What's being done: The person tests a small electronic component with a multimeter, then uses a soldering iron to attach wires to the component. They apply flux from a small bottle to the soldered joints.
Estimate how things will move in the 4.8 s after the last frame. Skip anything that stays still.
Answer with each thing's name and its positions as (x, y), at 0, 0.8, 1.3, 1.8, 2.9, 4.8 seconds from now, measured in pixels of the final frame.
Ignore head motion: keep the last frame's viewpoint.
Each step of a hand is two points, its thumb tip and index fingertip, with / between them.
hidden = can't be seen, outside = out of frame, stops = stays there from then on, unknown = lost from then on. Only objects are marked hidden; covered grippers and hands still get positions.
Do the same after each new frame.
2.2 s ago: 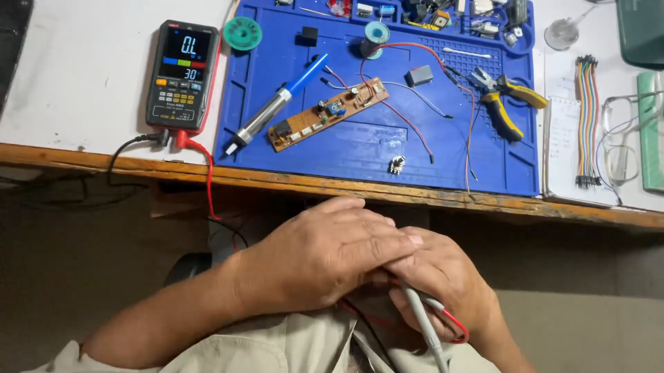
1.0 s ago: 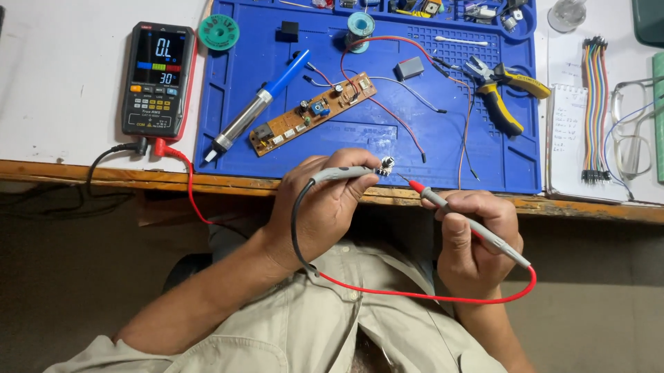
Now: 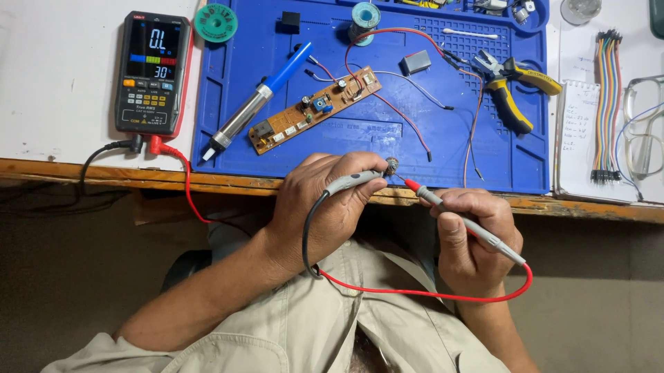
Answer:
grey multimeter probe with black lead: (355, 180) (352, 184) (353, 191) (344, 190) (342, 190) hidden
right hand: (449, 214)/(452, 204) (447, 211)/(451, 205) (445, 210)/(449, 203) (446, 205)/(447, 199) (446, 198)/(452, 195) outside

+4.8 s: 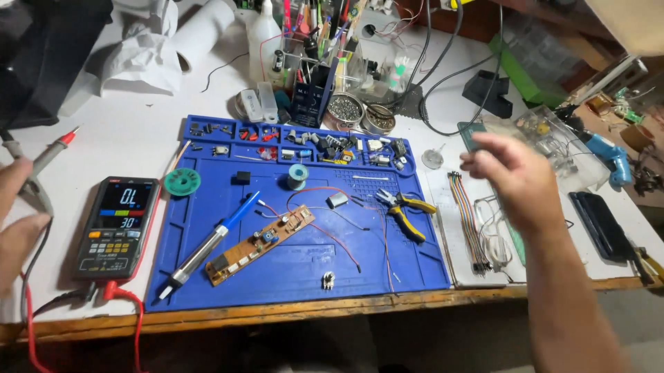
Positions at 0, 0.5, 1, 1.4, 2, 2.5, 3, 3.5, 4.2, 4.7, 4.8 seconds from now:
small metal potentiometer: (328, 280) (328, 280) (332, 284) (338, 277) (347, 262) (348, 265) (350, 265) (352, 267) (361, 271) (355, 276) (356, 275)
thin orange-brown jumper wire: (387, 249) (387, 249) (387, 249) (387, 239) (369, 260) (369, 261) (368, 262) stops
right hand: (482, 157)/(473, 138) (469, 58)/(469, 65) (407, 283)/(394, 262) (385, 275)/(379, 267) (361, 271)/(362, 274) (364, 268)/(366, 276) (366, 269)/(367, 279) (367, 272)/(369, 284) (370, 277)/(366, 281) (368, 274)/(366, 273) (367, 272)/(367, 274)

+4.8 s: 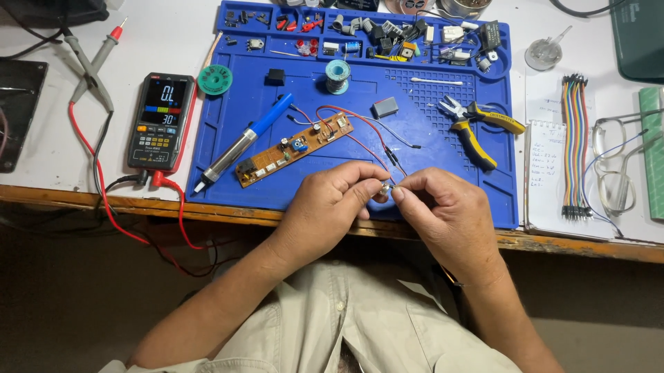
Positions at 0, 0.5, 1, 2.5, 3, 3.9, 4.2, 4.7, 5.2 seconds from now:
left hand: (375, 180)/(388, 180) (372, 180)/(387, 173) (372, 184)/(388, 175) (378, 190)/(382, 171) (377, 195)/(382, 183) (371, 182)/(377, 168) (373, 186)/(377, 172) (372, 188)/(374, 172) (374, 192)/(375, 180)

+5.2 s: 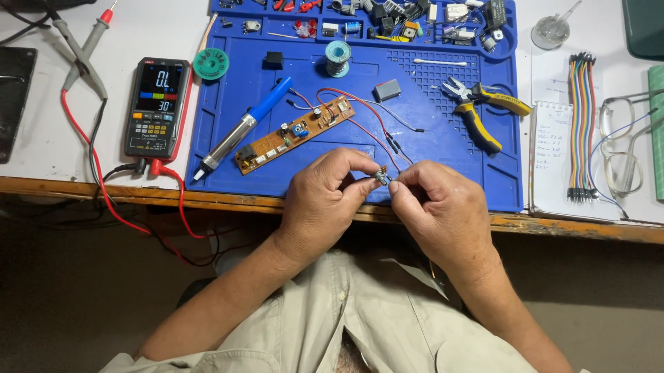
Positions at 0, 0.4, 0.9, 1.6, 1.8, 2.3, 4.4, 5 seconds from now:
small metal potentiometer: (382, 177) (378, 174) (366, 172) hidden hidden hidden (365, 163) (365, 163)
thin orange-brown jumper wire: (400, 178) (403, 184) (390, 184) (377, 186) (377, 187) (391, 189) (395, 190) (401, 189)
yellow and blue soldering iron: hidden hidden hidden hidden hidden hidden (639, 125) (522, 207)
left hand: (377, 178)/(378, 165) (371, 177)/(378, 162) (357, 175)/(365, 167) (371, 189)/(352, 192) (371, 189)/(351, 190) (379, 183)/(383, 184) (389, 192)/(385, 199) (391, 192)/(387, 199)
right hand: (394, 182)/(398, 186) (404, 190)/(404, 188) (388, 191)/(387, 184) (382, 188)/(379, 187) (382, 187)/(385, 195) (394, 192)/(392, 204) outside (560, 216)/(554, 207)

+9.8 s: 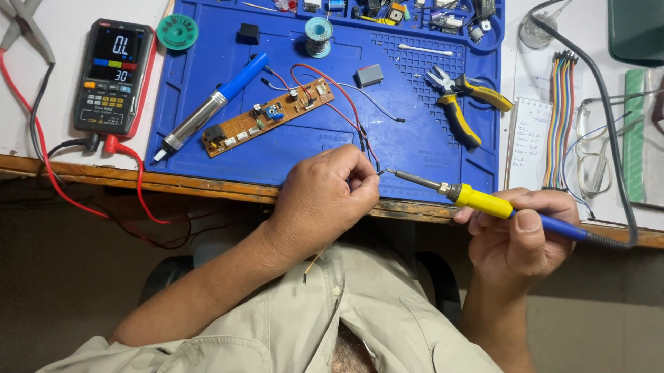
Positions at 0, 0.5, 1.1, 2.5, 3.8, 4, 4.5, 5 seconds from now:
small metal potentiometer: (341, 154) (341, 154) (341, 154) (341, 154) (344, 152) (353, 158) (406, 173) (408, 174)
thin orange-brown jumper wire: (373, 177) (373, 178) (373, 179) (308, 182) (321, 175) (320, 175) (377, 181) (347, 196)
yellow and blue soldering iron: (485, 203) (484, 202) (486, 202) (495, 199) (363, 108) (377, 110) (437, 139) (446, 138)
left hand: (365, 180)/(364, 187) (365, 181)/(364, 187) (368, 182)/(366, 191) (320, 175)/(322, 176) (318, 170)/(321, 169) (319, 173)/(319, 174) (362, 181)/(358, 191) (351, 195)/(351, 193)
right hand: (522, 215)/(520, 204) (521, 216)/(520, 206) (524, 216)/(520, 204) (538, 215)/(530, 203) (359, 148)/(346, 148) (365, 155)/(363, 152) (414, 172)/(421, 170) (418, 174)/(433, 172)

